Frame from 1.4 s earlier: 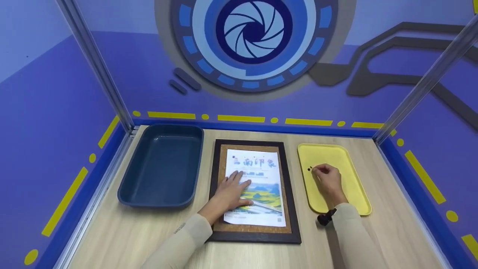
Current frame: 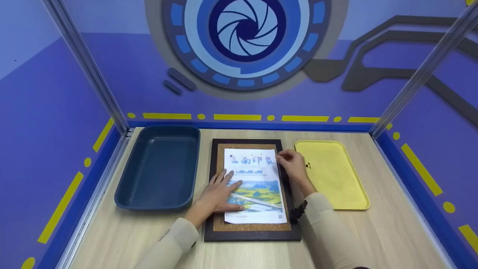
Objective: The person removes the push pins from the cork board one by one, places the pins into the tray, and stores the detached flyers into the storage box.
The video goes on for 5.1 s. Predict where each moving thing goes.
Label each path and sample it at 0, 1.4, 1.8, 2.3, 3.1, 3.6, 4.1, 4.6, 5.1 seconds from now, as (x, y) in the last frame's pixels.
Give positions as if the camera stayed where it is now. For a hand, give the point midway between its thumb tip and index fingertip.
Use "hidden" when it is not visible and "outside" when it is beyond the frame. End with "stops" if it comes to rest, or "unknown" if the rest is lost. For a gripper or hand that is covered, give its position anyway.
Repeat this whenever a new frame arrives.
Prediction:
right hand: (280, 158) (236, 159) (235, 158) (236, 157) (236, 158) (236, 158) (236, 157) (235, 158) (242, 161)

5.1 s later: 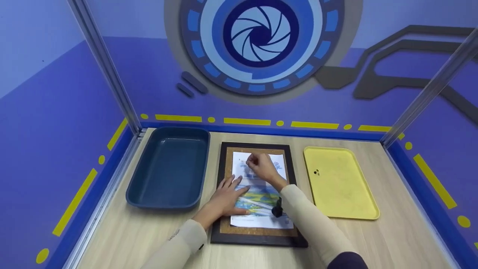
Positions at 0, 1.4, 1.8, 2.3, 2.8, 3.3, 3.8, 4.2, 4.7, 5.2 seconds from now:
small black push pin: (247, 162) (323, 174) stops
right hand: (250, 165) (325, 175) (325, 176) (325, 176) (324, 175) (325, 175) (328, 168) (298, 181) (288, 191) (289, 192)

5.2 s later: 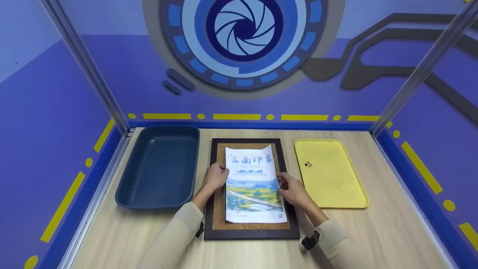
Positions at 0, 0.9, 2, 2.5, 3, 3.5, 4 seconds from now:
printed landscape flyer: (253, 183) (250, 167) (210, 143) (185, 137) (159, 133) (151, 144) (157, 153)
left hand: (230, 171) (225, 154) (183, 129) (157, 120) (134, 114) (126, 126) (136, 138)
right hand: (280, 185) (277, 187) (245, 173) (220, 168) (193, 171) (184, 177) (186, 179)

